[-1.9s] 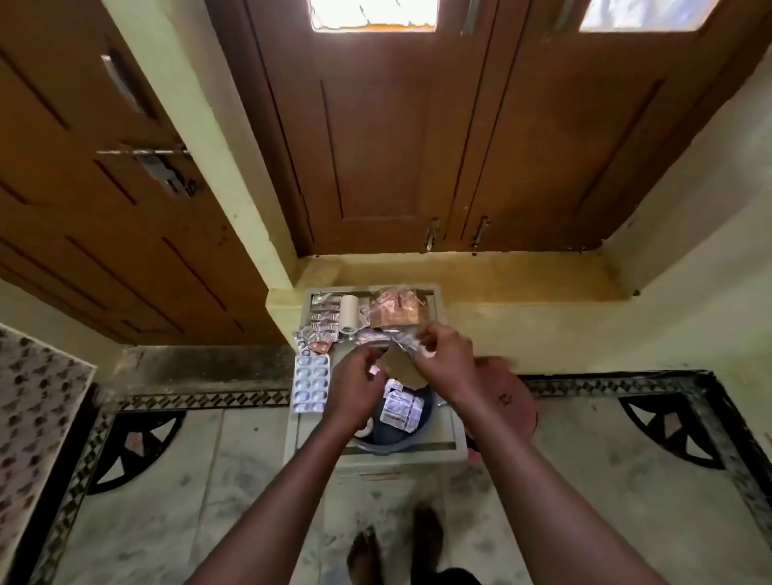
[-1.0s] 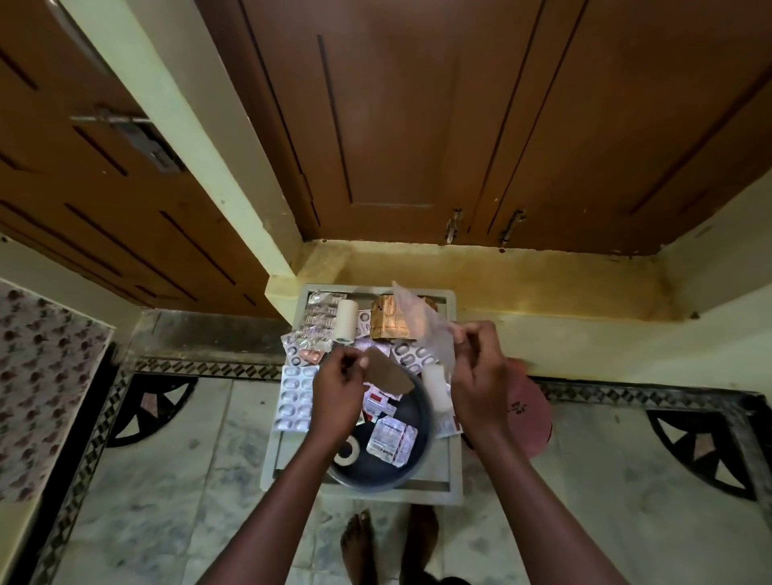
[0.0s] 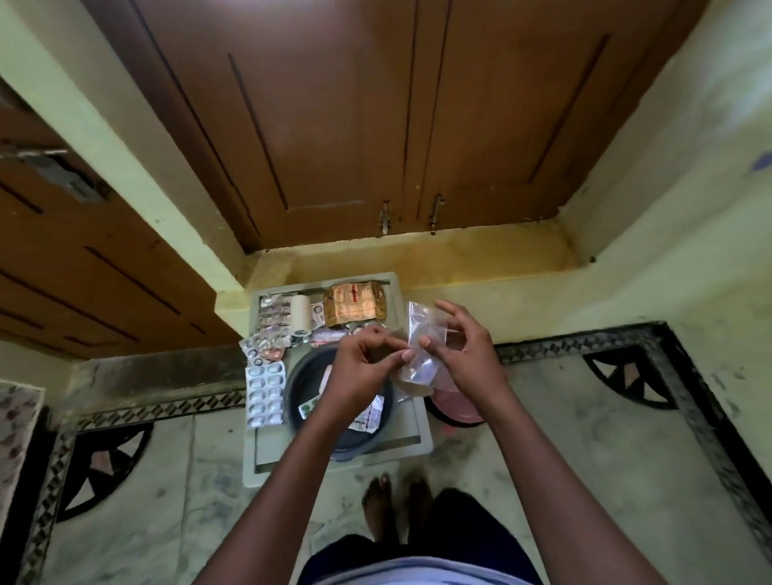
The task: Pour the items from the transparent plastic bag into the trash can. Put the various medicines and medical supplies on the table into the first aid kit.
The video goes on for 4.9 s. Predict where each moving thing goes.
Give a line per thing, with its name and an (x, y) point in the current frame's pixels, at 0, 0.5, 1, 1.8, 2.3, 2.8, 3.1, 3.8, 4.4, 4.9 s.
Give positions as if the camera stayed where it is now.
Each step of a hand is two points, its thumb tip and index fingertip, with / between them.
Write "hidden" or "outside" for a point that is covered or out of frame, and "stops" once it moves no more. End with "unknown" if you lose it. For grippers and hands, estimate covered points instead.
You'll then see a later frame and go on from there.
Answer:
clear plastic bag: (425, 344) (480, 338) (519, 326) (547, 345) (541, 398) (491, 400) (476, 386) hidden hidden hidden
brown cardboard scrap: (408, 384) (470, 363) (508, 335) (501, 354) (497, 392) (466, 384) hidden hidden hidden hidden
left hand: (411, 355)/(410, 350) (473, 343)/(481, 334) (507, 325)/(516, 314) (484, 339)/(493, 333) (476, 391)/(490, 383) (465, 391)/(463, 388) (458, 390)/(457, 387) (488, 355)/(491, 350) (535, 301)/(536, 296) (454, 326)/(457, 319)
right hand: (421, 342)/(435, 304) (487, 331)/(499, 307) (526, 320)/(526, 314) (559, 345)/(566, 337) (552, 399)/(552, 391) (501, 396)/(500, 395) (492, 388)/(489, 391) (515, 364)/(514, 361) (551, 306)/(556, 303) (487, 319)/(489, 316)

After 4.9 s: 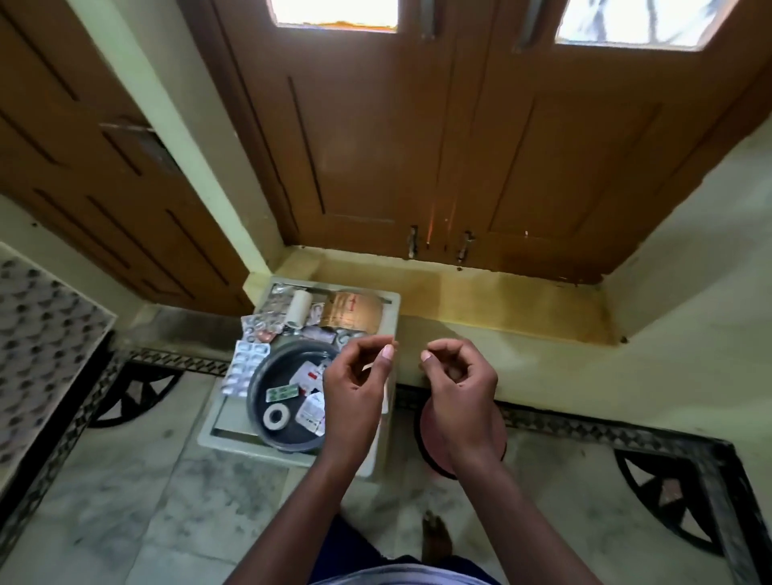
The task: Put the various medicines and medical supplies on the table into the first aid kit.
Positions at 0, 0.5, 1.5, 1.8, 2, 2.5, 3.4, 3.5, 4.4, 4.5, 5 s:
cream bandage roll: (298, 308) (298, 308) (299, 302) (296, 301) (292, 309) (299, 361) (294, 367) (283, 360) (280, 354) stops
white gauze roll: hidden hidden (363, 362) (363, 355) (359, 346) (318, 368) (322, 372) (320, 368) (327, 373) stops
large pale blue blister pack: (245, 368) (245, 368) (245, 368) (245, 368) (245, 368) (245, 368) (245, 368) (245, 368) (244, 372) (239, 367) (285, 396)
gold foil medicine packet: (355, 311) (355, 311) (355, 311) (355, 311) (355, 311) (355, 311) (355, 311) (355, 311) (341, 321) (337, 319) (321, 363)
left hand: (387, 350)/(392, 344) (267, 332)/(273, 329) (302, 312)/(283, 312) (301, 308)/(286, 319) (296, 318)/(280, 324) (271, 381)/(272, 367) (275, 383)/(285, 359) (271, 359)/(273, 345) (238, 365)/(223, 366) (232, 360)/(220, 359) (278, 391)/(272, 379)
right hand: (428, 354)/(428, 351) (328, 346)/(326, 340) (352, 365)/(364, 360) (353, 359)/(361, 353) (349, 347)/(358, 339) (321, 387)/(316, 368) (322, 382)/(330, 363) (315, 363)/(326, 353) (342, 311)/(342, 300) (339, 307)/(339, 301) (331, 351)/(328, 346)

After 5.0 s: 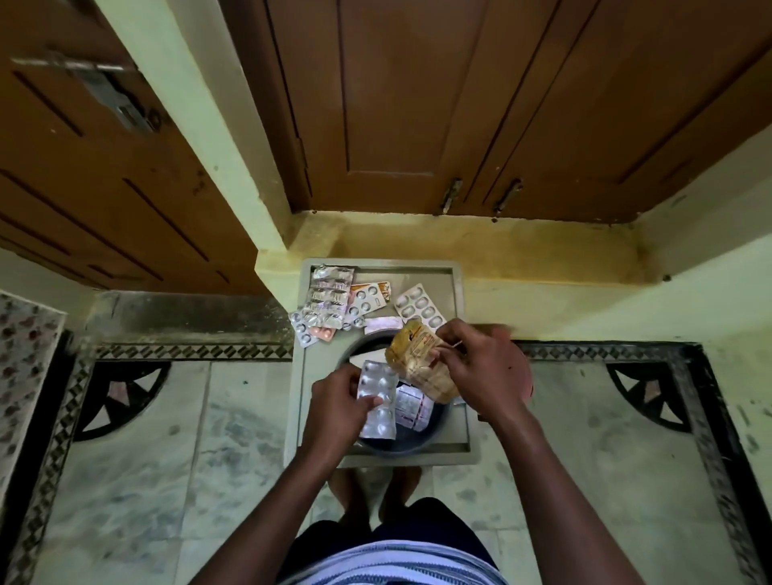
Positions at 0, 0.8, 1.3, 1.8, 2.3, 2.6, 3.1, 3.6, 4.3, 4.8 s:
large pale blue blister pack: (378, 399) (369, 424) (371, 426) (371, 426) (371, 426) (371, 426) (371, 426) (371, 426) (371, 426) hidden
gold foil medicine packet: (422, 361) (399, 399) (394, 396) (407, 401) (407, 401) (392, 406) (406, 423) stops
silver blister pack with red label: (468, 379) (468, 379) (468, 379) (460, 379) (482, 357) (406, 389) (399, 398) stops
silver foil strip with red stripes: (328, 296) (328, 296) (328, 296) (328, 296) (328, 296) (328, 296) (328, 296) (329, 277) (362, 335) (365, 380)
silver blister pack of oval pills: (419, 306) (419, 306) (419, 306) (419, 306) (419, 306) (419, 306) (419, 306) (415, 305) (434, 317) (419, 379)
left hand: (380, 399)/(369, 387) (360, 405)/(356, 370) (382, 426)/(377, 385) (406, 433)/(377, 392) (402, 434)/(376, 387) (382, 411)/(369, 386) (338, 325)/(320, 308) (343, 304)/(329, 295) (337, 335)/(335, 312) (372, 424)/(363, 378)
right hand: (447, 351)/(444, 346) (422, 401)/(414, 354) (416, 422)/(413, 415) (465, 380)/(482, 375) (486, 375)/(498, 383) (417, 396)/(420, 379) (433, 325)/(439, 318) (417, 325)/(437, 307) (441, 327)/(453, 306) (421, 398)/(430, 368)

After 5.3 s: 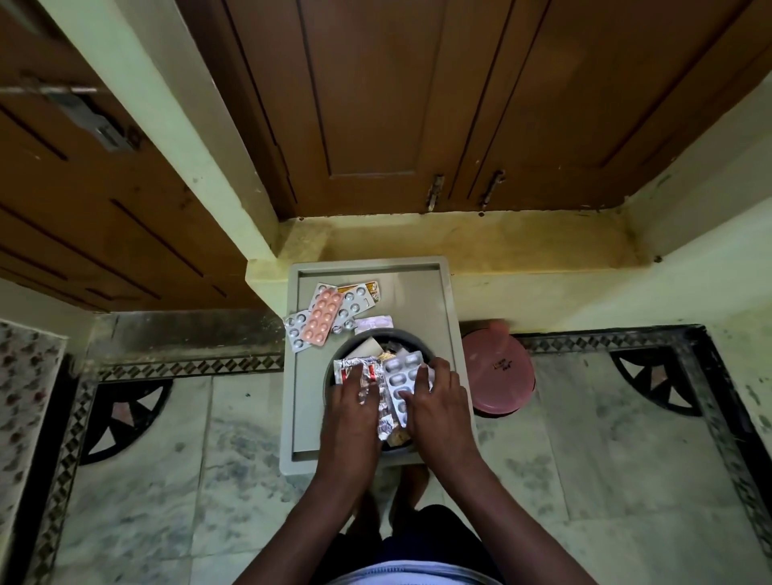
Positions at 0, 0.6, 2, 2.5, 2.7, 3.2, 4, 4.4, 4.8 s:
pink blister pack: (321, 316) (321, 316) (323, 305) (316, 307) (331, 325) (365, 378) (402, 401) (410, 393) (400, 380)
silver blister pack of round pills: (353, 303) (353, 303) (348, 321) (356, 313) (374, 314) (399, 369) (407, 366) (394, 359) (396, 358)
left hand: (376, 429)/(379, 381) (373, 448)/(360, 383) (323, 331)/(310, 322) (311, 314)/(313, 317) (326, 328)/(320, 324) (364, 383)/(354, 348) (395, 433)/(385, 388) (400, 414)/(390, 369) (325, 351)/(323, 337)
right hand: (410, 417)/(423, 382) (419, 406)/(399, 361) (368, 305)/(350, 285) (384, 308)/(368, 295) (401, 311)/(396, 304) (410, 362)/(421, 351) (433, 404)/(428, 389) (422, 406)/(411, 371) (394, 353)/(394, 341)

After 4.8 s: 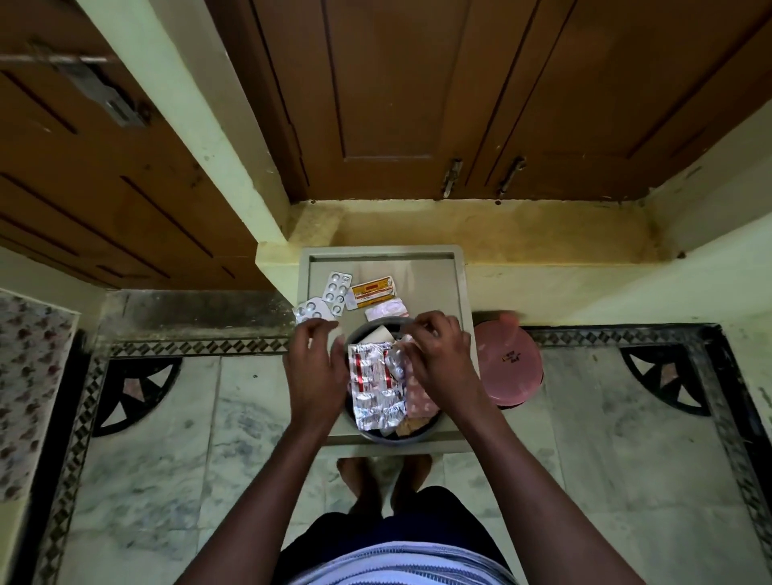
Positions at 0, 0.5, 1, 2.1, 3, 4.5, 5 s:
small square white blister pack: (312, 312) (315, 310) (344, 325) (417, 396) (412, 401) stops
orange-gold medicine strip: (373, 292) (363, 294) (371, 288) (427, 377) stops
narrow white blister pack: (337, 292) (337, 292) (337, 292) (337, 292) (337, 292) (373, 344) (354, 375)
small white and pink sachet: (386, 310) (386, 310) (386, 310) (386, 310) (386, 310) (408, 342) (392, 370)
left hand: (337, 338)/(334, 324) (321, 325)/(304, 301) (330, 324)/(330, 308) (399, 380)/(399, 356) (354, 326)/(363, 319) (377, 352)/(375, 345) (342, 377)/(341, 356)
right hand: (407, 343)/(406, 331) (390, 290)/(377, 279) (397, 301)/(393, 296) (438, 404)/(430, 366) (416, 316)/(413, 312) (422, 341)/(419, 326) (404, 347)/(412, 328)

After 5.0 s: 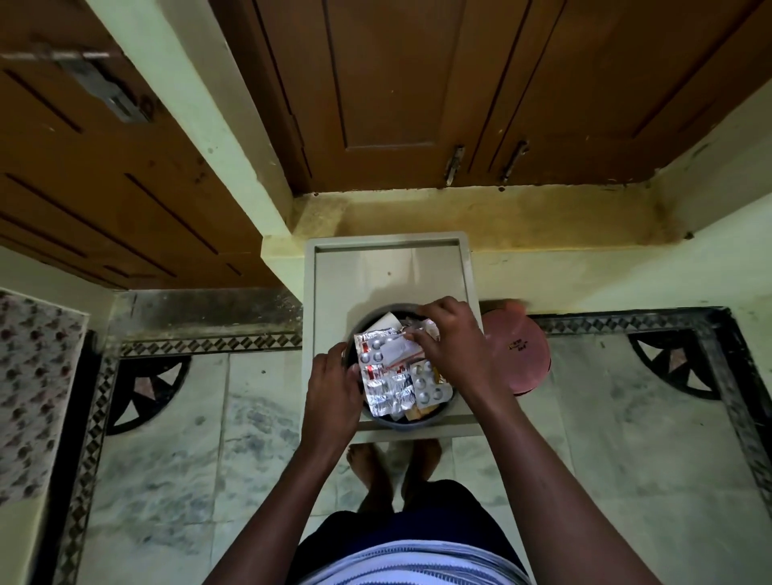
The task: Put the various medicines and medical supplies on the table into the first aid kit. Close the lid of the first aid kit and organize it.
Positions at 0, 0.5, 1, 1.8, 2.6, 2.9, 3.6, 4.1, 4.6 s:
round first aid kit lid: hidden hidden (455, 370) (451, 332) (424, 344) (399, 353) (386, 355) stops
round grey first aid container: (402, 365) (404, 365) (397, 362) (381, 363) (378, 391) (378, 391) (378, 391) (378, 391) (386, 351)
left hand: (351, 363)/(349, 343) (345, 359)/(350, 357) (331, 356)/(341, 350) (321, 358)/(329, 351) (397, 330)/(392, 332) (357, 338)/(364, 331) (334, 336)/(334, 344) (332, 328)/(338, 326) (334, 321)/(343, 308)
right hand: (412, 333)/(418, 313) (475, 347)/(464, 355) (459, 372)/(455, 373) (482, 328)/(486, 318) (410, 377)/(431, 355) (461, 338)/(469, 318) (439, 353)/(439, 333) (442, 347)/(441, 338) (437, 315)/(439, 334)

